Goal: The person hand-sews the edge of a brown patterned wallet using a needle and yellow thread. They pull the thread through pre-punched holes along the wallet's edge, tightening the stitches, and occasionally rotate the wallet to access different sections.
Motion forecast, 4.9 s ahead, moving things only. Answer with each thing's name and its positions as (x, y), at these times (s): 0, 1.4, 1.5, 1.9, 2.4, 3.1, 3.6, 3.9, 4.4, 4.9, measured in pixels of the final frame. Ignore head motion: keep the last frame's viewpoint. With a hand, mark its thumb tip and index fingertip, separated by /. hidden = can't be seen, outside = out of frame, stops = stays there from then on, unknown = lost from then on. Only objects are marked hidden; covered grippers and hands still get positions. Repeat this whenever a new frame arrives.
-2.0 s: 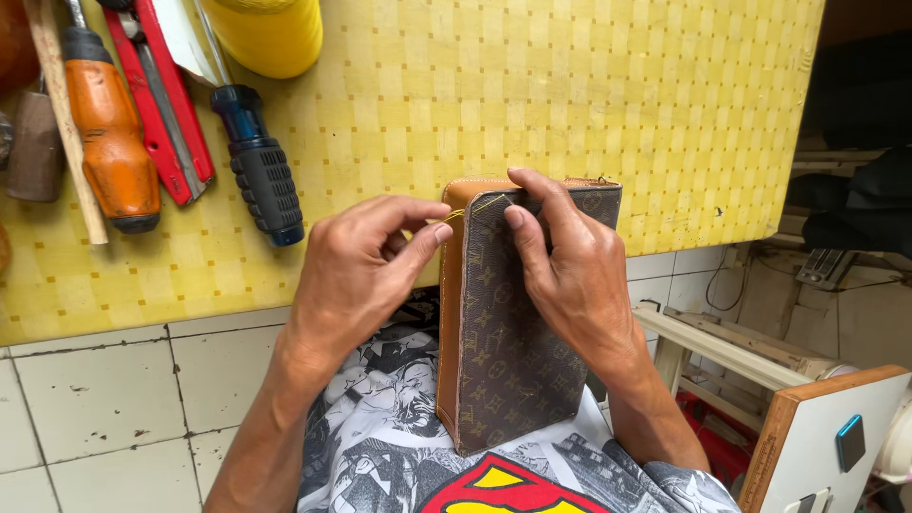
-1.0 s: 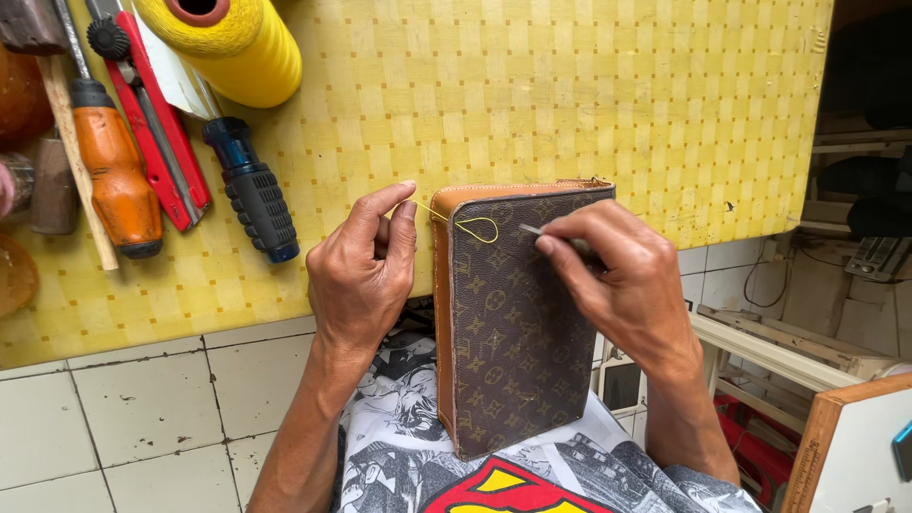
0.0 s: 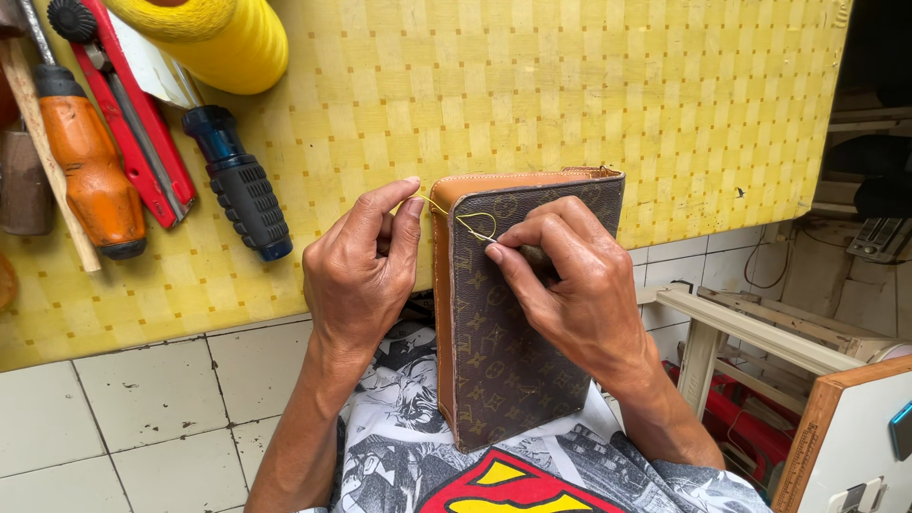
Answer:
brown patterned wallet: (523, 309) (531, 315) (530, 314) (533, 297) (530, 282) (527, 281) (537, 285) (539, 288) (537, 307) (534, 317)
sewing awl needle: (499, 245) (510, 249) (503, 249) (519, 231) (500, 235) (494, 237) (500, 238) (504, 238) (511, 238) (524, 254)
yellow thread: (459, 217) (462, 218) (459, 218) (457, 222) (454, 224) (456, 221) (458, 218) (455, 222) (459, 220) (437, 230)
left hand: (412, 199)/(416, 186) (408, 201)/(401, 185) (407, 202)/(400, 186) (408, 200)/(401, 185) (410, 197)/(404, 184) (408, 198)/(403, 182) (380, 222)/(368, 204) (400, 276)/(398, 252) (393, 197)/(414, 209) (359, 208)/(381, 246)
right hand: (496, 243)/(503, 246) (504, 250)/(518, 248) (498, 249)/(510, 250) (515, 233)/(533, 232) (498, 233)/(510, 231) (488, 236)/(505, 235) (778, 167)/(774, 189) unknown

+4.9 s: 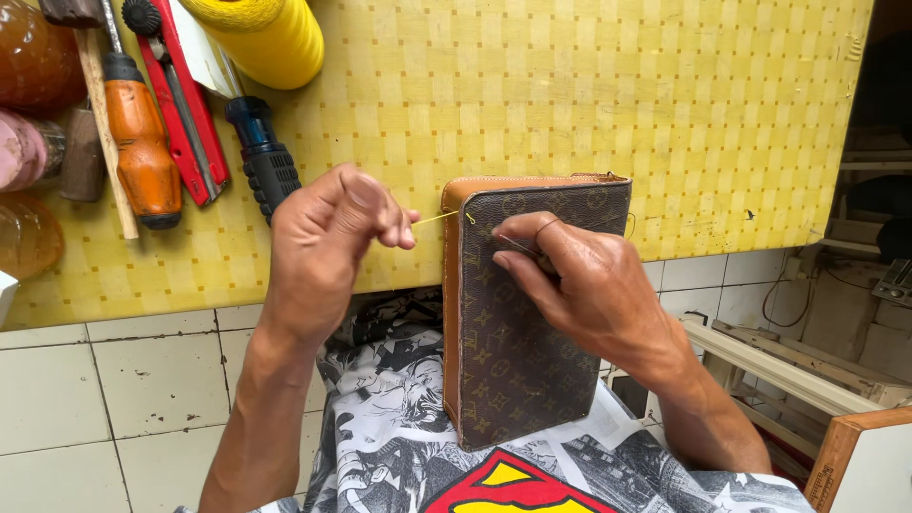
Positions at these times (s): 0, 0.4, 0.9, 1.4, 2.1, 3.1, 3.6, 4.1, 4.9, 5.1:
brown patterned wallet: (532, 311) (529, 307) (527, 273) (532, 290) (533, 296) (510, 280) (502, 295) (537, 362) (573, 375) (566, 368)
sewing awl needle: (524, 249) (519, 209) hidden hidden (764, 331) (481, 202) (497, 220) (685, 315) (703, 347) (697, 341)
yellow thread: (442, 217) (446, 218) (441, 193) (444, 198) (447, 203) (447, 203) (457, 208) (608, 281) (656, 318) (647, 313)
left hand: (371, 187)/(389, 228) (437, 237)/(406, 248) (438, 190)/(429, 166) (437, 182)/(425, 159) (466, 237)/(459, 181) (458, 225)/(459, 174) (460, 226)/(477, 195) (610, 313)/(623, 272) (666, 348)/(675, 320) (658, 347)/(670, 320)
right hand: (503, 259)/(508, 234) (498, 200)/(507, 196) (492, 185)/(495, 186) (492, 188)/(495, 189) (759, 333)/(768, 317) (501, 226)/(486, 198) (516, 239)/(503, 217) (668, 321)/(670, 300) (696, 345)/(698, 341) (686, 338)/(689, 334)

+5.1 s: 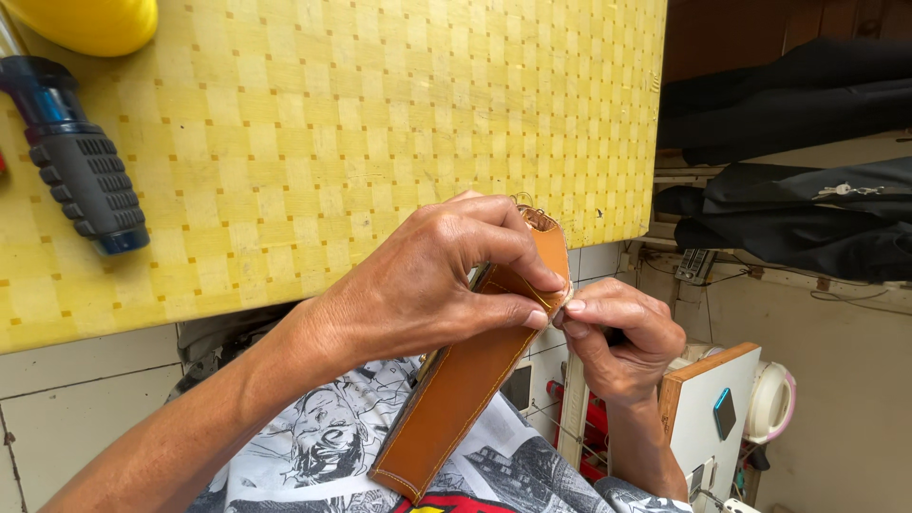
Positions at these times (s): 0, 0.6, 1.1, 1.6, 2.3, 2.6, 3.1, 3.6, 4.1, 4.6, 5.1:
brown patterned wallet: (467, 355) (442, 346) (425, 353) (410, 350) (393, 340) (400, 328) (409, 321) (425, 333) (432, 296) (421, 319) (396, 317)
sewing awl needle: (576, 316) (556, 285) (537, 283) (513, 272) (454, 267) (371, 231) (398, 243) (372, 251) (366, 235) (363, 228) (345, 223)
yellow thread: (536, 292) (506, 273) hidden hidden (386, 253) (326, 220) (313, 258) (319, 237) (323, 219) (317, 222) (313, 219)
left hand: (549, 321)/(557, 294) (508, 298)/(518, 264) (480, 283)/(486, 259) (457, 273)/(463, 256) (396, 273)/(400, 248) (332, 239)/(318, 186) (275, 287)/(251, 291) (305, 245)/(305, 227) (319, 240)/(321, 228) (307, 219)/(317, 209) (299, 223)/(310, 212)
right hand: (567, 315)/(569, 310) (541, 292)/(543, 284) (512, 286)/(525, 276) (493, 273)/(506, 268) (423, 270)/(441, 265) (365, 243)/(371, 235) (385, 252)/(399, 244) (371, 266)/(386, 260) (356, 241)/(369, 235) (357, 233)/(362, 225) (354, 232)/(356, 223)

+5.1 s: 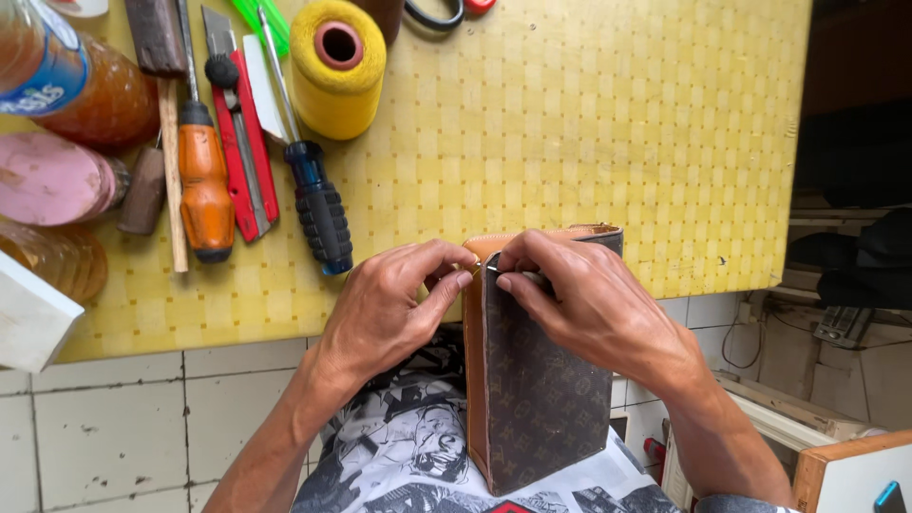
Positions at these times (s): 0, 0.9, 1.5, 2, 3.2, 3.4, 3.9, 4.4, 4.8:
brown patterned wallet: (543, 356) (530, 351) (542, 349) (552, 341) (550, 336) (549, 338) (553, 340) (572, 347) (560, 351)
sewing awl needle: (502, 272) hidden hidden (591, 287) (521, 272) (519, 274) (530, 281) (541, 289) (550, 295)
yellow thread: (472, 266) (468, 269) (512, 256) (498, 261) (490, 256) (487, 258) (489, 260) (508, 276) (515, 276)
left hand: (468, 271)/(477, 262) (460, 266)/(474, 265) (451, 246)/(463, 245) (430, 237)/(437, 234) (441, 242)/(448, 237) (439, 242)/(446, 238) (411, 272)/(420, 277) (437, 274)/(442, 300) (434, 244)/(443, 270)
right hand: (509, 280)/(510, 272) (499, 272)/(496, 225) (576, 252)/(560, 249) (586, 288)/(587, 273) (523, 272)/(525, 273) (522, 273)/(524, 274) (711, 279)/(715, 285) (726, 303)/(731, 284) (530, 291)/(546, 290)

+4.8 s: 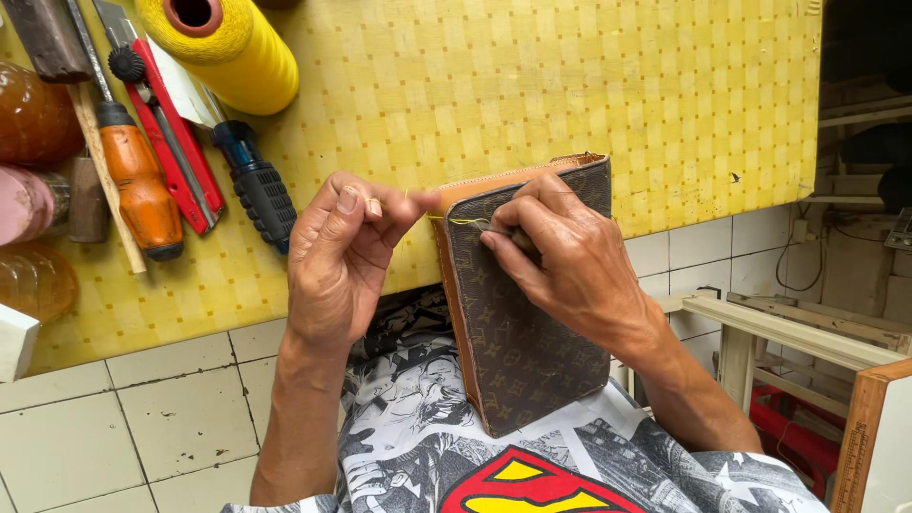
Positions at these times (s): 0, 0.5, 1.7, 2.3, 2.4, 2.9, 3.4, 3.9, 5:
brown patterned wallet: (527, 294) (526, 286) (544, 269) (531, 291) (530, 306) (531, 346) (527, 337) (532, 336) (515, 331)
sewing awl needle: (510, 235) (510, 224) hidden (722, 266) (747, 272) (817, 217) (659, 176) (598, 206) (454, 219)
yellow thread: (453, 219) (453, 217) (439, 197) hidden hidden hidden hidden hidden (411, 256)
left hand: (353, 198)/(372, 225) (429, 217)/(421, 211) (421, 201)/(406, 178) (488, 328)/(468, 288) (486, 334)/(470, 295) (470, 351)/(473, 324) stops
right hand: (488, 234)/(505, 230) (484, 227)/(495, 217) (474, 189)/(492, 190) (683, 256)/(704, 227) (725, 263)/(741, 250) (790, 224)/(840, 146) (640, 200)/(642, 138) (561, 223)/(566, 188) (475, 236)/(461, 215)

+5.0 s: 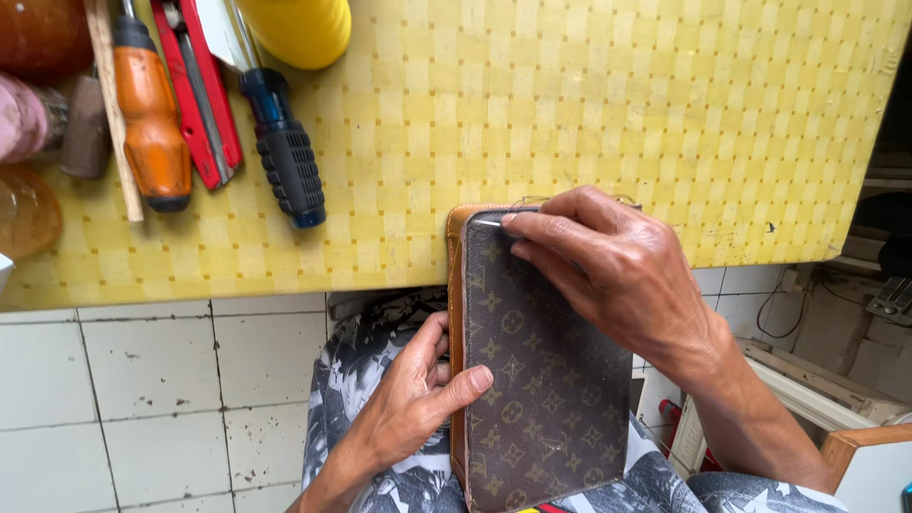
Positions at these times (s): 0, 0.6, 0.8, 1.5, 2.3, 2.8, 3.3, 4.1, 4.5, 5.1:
brown patterned wallet: (542, 356) (536, 355) (533, 353) (521, 353) (525, 413) (524, 410) (511, 409) (491, 403) (478, 404) (467, 392)
sewing awl needle: (502, 225) (496, 223) (495, 223) (497, 225) (671, 361) (661, 358) (649, 349) (638, 327) (630, 330) (612, 318)
yellow thread: (453, 264) (453, 264) (453, 264) (512, 306) (600, 371) (607, 365) (590, 361) hidden hidden hidden
left hand: (485, 367)/(488, 328) (367, 318)/(353, 298) (401, 280)/(394, 235) (456, 246)/(474, 205) (595, 388)/(619, 344) (597, 385)/(618, 355) (588, 385)/(603, 355) (556, 341)/(576, 340) (537, 346)/(542, 331) (529, 339)/(528, 327)
right hand: (520, 248)/(510, 223) (520, 249)/(505, 222) (519, 248)/(503, 221) (524, 246)/(506, 221) (656, 377)/(664, 355) (644, 358)/(653, 356) (631, 349)/(640, 345) (615, 340)/(628, 319) (600, 348)/(615, 315) (580, 322)/(603, 312)

